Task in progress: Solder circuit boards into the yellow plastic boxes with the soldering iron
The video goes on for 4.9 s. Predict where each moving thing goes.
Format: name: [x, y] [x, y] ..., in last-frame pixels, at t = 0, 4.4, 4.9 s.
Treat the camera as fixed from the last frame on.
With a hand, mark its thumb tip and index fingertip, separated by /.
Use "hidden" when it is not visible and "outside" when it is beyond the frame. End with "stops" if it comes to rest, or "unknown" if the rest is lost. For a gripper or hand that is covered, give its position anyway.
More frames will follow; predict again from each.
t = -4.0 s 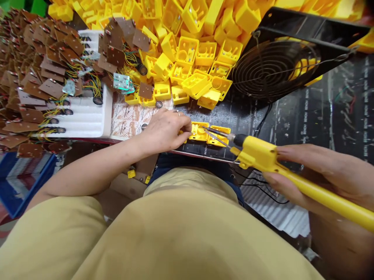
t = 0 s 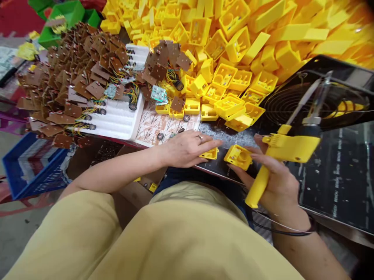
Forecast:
yellow plastic box: [238, 156] [222, 151] [222, 151]
left hand: [211, 161]/[223, 144] [214, 147]/[207, 151] [214, 157]/[223, 145]

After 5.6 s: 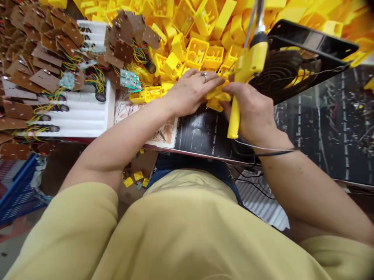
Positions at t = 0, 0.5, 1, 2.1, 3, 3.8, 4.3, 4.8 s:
yellow soldering iron: [247, 70] [238, 109] hidden [272, 117] outside hidden hidden [348, 116]
yellow plastic box: [214, 90] [193, 106] [172, 123] [188, 122] hidden [178, 127] stops
yellow plastic box: [217, 103] [220, 124] [222, 124] [230, 130] [213, 131] [245, 141] [238, 130] [215, 132]
yellow plastic box: hidden hidden outside outside outside outside outside [296, 141]
yellow plastic lattice frame: hidden [204, 123] hidden outside stops
left hand: [203, 100]/[224, 87] [183, 126]/[192, 112] [169, 133]/[187, 108] [188, 132]/[202, 109] [208, 136]/[212, 119] [238, 143]/[249, 129] [226, 136]/[238, 123] [205, 136]/[219, 122]
right hand: [221, 103]/[223, 92] [204, 139]/[212, 123] unknown

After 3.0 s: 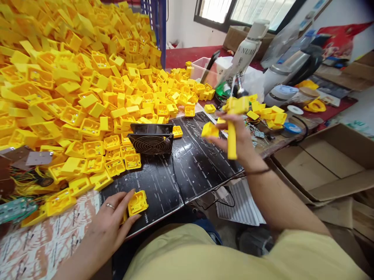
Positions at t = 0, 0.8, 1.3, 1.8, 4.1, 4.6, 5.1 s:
yellow soldering iron: [234, 113] [241, 98] [246, 90] [184, 168] hidden [99, 207] [96, 206]
yellow plastic box: hidden [103, 220] [103, 220] [103, 220] [103, 220] [103, 225] [111, 222]
yellow plastic box: [137, 203] [159, 201] [152, 194] [141, 201] [133, 209] stops
yellow plastic box: [210, 131] [214, 112] [216, 102] [176, 192] [140, 202] stops
small green circuit board: [16, 209] [16, 209] [16, 209] [16, 209] hidden [71, 238] [59, 253]
left hand: [135, 210]/[133, 191] [157, 205]/[160, 187] [148, 201]/[153, 185] [136, 210]/[142, 189] [13, 187]/[8, 194] [67, 227]/[76, 223] [58, 240]/[63, 221]

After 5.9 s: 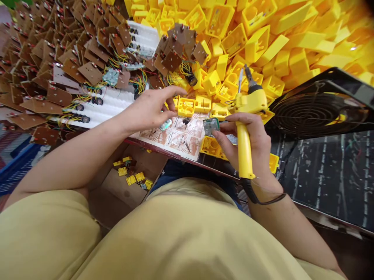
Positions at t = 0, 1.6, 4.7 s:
yellow soldering iron: [248, 109] [264, 173] [277, 149]
small green circuit board: [211, 126] hidden [193, 149]
left hand: [173, 117]/[187, 99] [197, 139]/[200, 140] [199, 133]/[198, 135]
right hand: [212, 133]/[224, 122] [254, 183]/[269, 184] [250, 165]/[252, 160]

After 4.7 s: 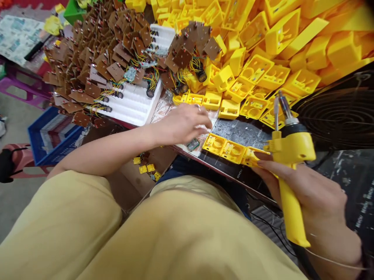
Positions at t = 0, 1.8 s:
yellow soldering iron: [290, 154] [278, 187]
yellow plastic box: [234, 152] [225, 146]
left hand: [203, 128]/[203, 130] [219, 132]/[217, 134]
right hand: [256, 168]/[256, 163] [269, 197]/[268, 198]

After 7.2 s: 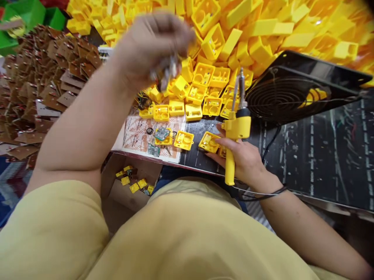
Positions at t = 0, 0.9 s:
yellow soldering iron: [236, 132] [276, 183]
left hand: [202, 119]/[204, 108] [197, 137]/[198, 140]
right hand: [210, 153]/[214, 142] [275, 195]/[273, 172]

